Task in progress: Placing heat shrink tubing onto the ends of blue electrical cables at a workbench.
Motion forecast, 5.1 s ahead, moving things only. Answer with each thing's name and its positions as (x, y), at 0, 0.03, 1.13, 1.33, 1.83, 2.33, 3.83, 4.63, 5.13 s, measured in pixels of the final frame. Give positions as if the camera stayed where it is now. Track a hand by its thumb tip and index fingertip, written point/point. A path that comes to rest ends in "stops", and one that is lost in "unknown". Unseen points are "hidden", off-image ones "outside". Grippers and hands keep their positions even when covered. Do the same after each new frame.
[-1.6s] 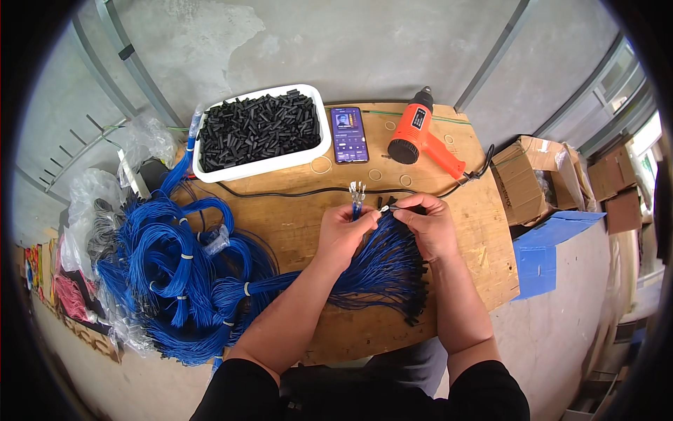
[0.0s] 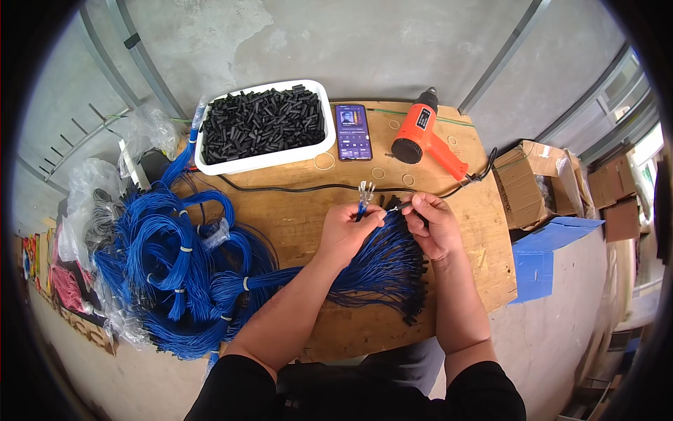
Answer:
bunch of blue cables with metal terminals: (362, 207) (362, 207) (363, 209) (365, 210) (363, 208) (376, 219) (362, 208) stops
black heat shrink tube piece: hidden hidden hidden hidden hidden hidden (420, 193) (401, 199) (394, 202)
left hand: (382, 214)/(382, 213) (382, 214)/(382, 214) (384, 216)/(384, 215) (385, 216)/(385, 215) (375, 212)/(380, 205) (388, 227)/(393, 223) (380, 212)/(379, 214) (378, 211)/(377, 213) unknown
right hand: (417, 197)/(408, 197) (417, 197)/(408, 197) (409, 204)/(400, 206) (411, 201)/(402, 204) (424, 192)/(419, 186) (407, 205)/(404, 203) (430, 190)/(425, 183) (411, 200)/(405, 191) (402, 206)/(398, 196)

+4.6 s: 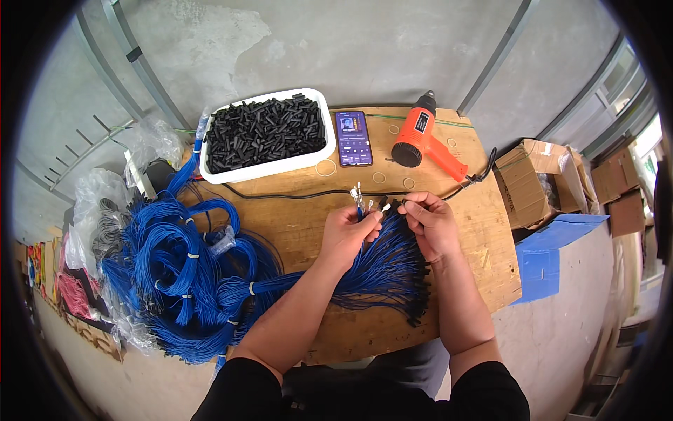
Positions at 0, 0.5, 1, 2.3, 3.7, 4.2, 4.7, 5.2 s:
bunch of blue cables with metal terminals: (360, 210) (362, 212) (365, 213) (366, 215) (376, 224) (373, 220) (366, 215) (362, 212)
right hand: (411, 203)/(405, 194) (402, 209)/(398, 199) (403, 207)/(399, 198) (415, 199)/(410, 205) (397, 216)/(394, 208) (401, 211)/(402, 211) (432, 193)/(423, 190) (432, 192)/(428, 184)

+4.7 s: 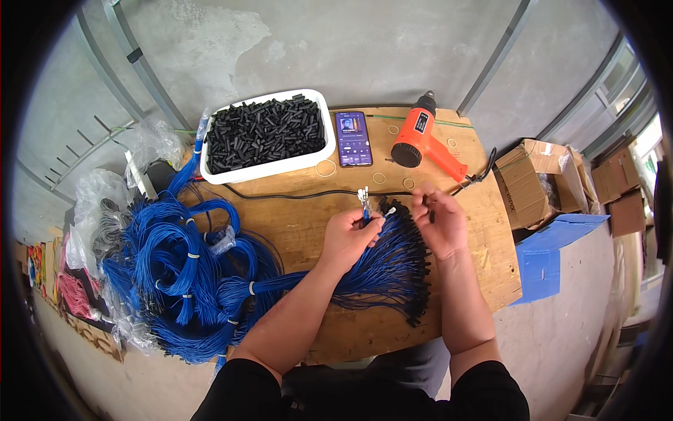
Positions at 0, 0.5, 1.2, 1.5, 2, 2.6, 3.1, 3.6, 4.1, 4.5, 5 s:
black heat shrink tube piece: (425, 200) (427, 191) (400, 204) (395, 205) (399, 209) (399, 215) (403, 213) (399, 215) hidden hidden hidden
handful of black heat shrink tubes: (431, 216) (435, 212) (422, 212) (422, 211) (424, 211) (424, 213) (421, 223) (419, 226) (424, 220) (420, 211) (417, 216)
right hand: (432, 193)/(423, 190) (433, 192)/(428, 184) (407, 206)/(404, 199) (404, 208)/(400, 200) (406, 208)/(402, 198) (403, 211)/(402, 205) (412, 201)/(405, 204) (408, 206)/(401, 208) (414, 198)/(408, 200) (405, 208)/(402, 202) (400, 216)/(397, 215)

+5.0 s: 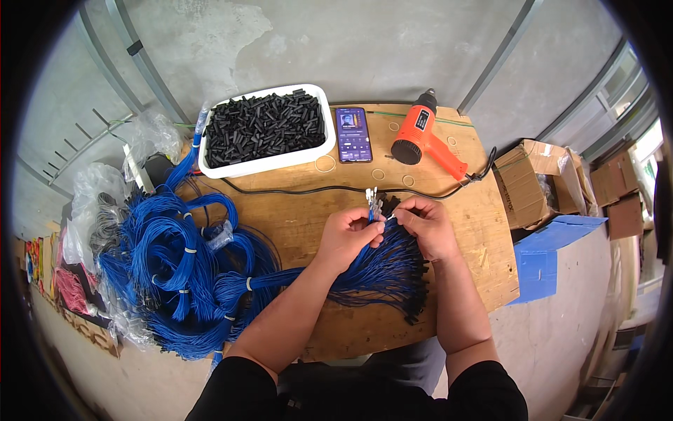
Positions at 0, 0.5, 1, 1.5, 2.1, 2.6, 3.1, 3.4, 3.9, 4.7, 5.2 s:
black heat shrink tube piece: hidden hidden (436, 194) (418, 193) (395, 206) (395, 207) (394, 210) (397, 209) (402, 211) (395, 215) (395, 217)
handful of black heat shrink tubes: (417, 214) (419, 213) (441, 211) (432, 216) (420, 209) (422, 210) (422, 210) (423, 209) (422, 223) (416, 225) (416, 227)
right hand: (400, 213)/(397, 212) (404, 210)/(401, 206) (437, 192)/(438, 183) (425, 193)/(419, 188) (401, 209)/(399, 200) (401, 208)/(399, 198) (400, 209)/(398, 202) (403, 207)/(401, 201) (412, 200)/(406, 205) (405, 205)/(398, 210) (403, 207)/(397, 212)

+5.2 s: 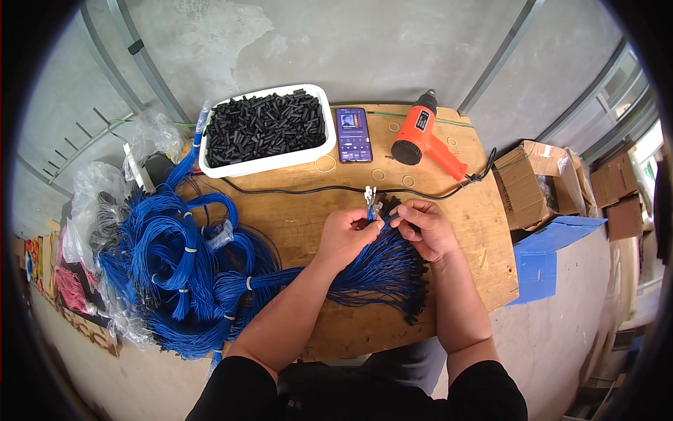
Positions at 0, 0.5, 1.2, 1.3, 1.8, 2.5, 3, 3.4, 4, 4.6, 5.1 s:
black heat shrink tube piece: hidden hidden hidden hidden (426, 190) (412, 196) (395, 205) (394, 209) (395, 211) (395, 211) (402, 211)
handful of black heat shrink tubes: (415, 227) (419, 211) (434, 212) (434, 212) (434, 209) (425, 214) (421, 209) (422, 211) (422, 210) (422, 211) (419, 222)
right hand: (402, 207)/(396, 212) (400, 207)/(397, 201) (428, 194)/(425, 184) (428, 193)/(426, 184) (435, 187)/(429, 181) (420, 193)/(413, 191) (402, 209)/(400, 200) (402, 210)/(398, 200) (402, 212)/(399, 206) (403, 211)/(399, 206) (410, 201)/(402, 204)

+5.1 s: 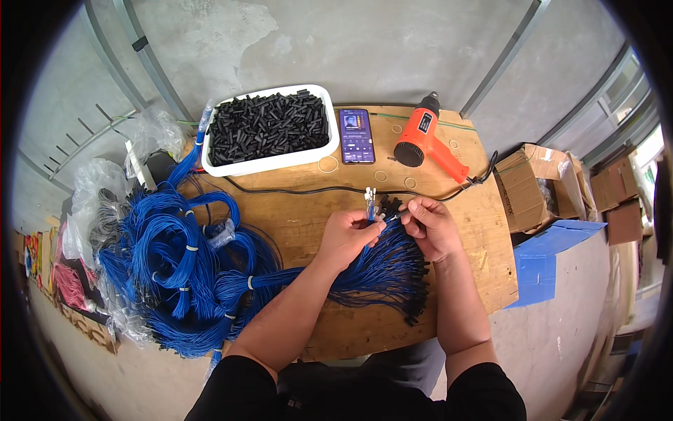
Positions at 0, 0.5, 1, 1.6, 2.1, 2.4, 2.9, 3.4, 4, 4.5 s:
black heat shrink tube piece: hidden hidden hidden hidden hidden hidden (429, 196) (434, 190) (413, 199) (423, 190)
handful of black heat shrink tubes: (421, 224) (418, 228) (425, 212) (418, 216) (416, 218) (434, 216) (437, 215) (441, 212) (428, 216) (435, 208)
right hand: (412, 203)/(404, 206) (408, 207)/(401, 211) (411, 203)/(407, 201) (398, 214)/(396, 217) (399, 216)/(396, 218) (427, 198)/(425, 190) (431, 196)/(431, 187) (439, 195)/(439, 185) (419, 198)/(414, 190) (428, 191)/(427, 188)

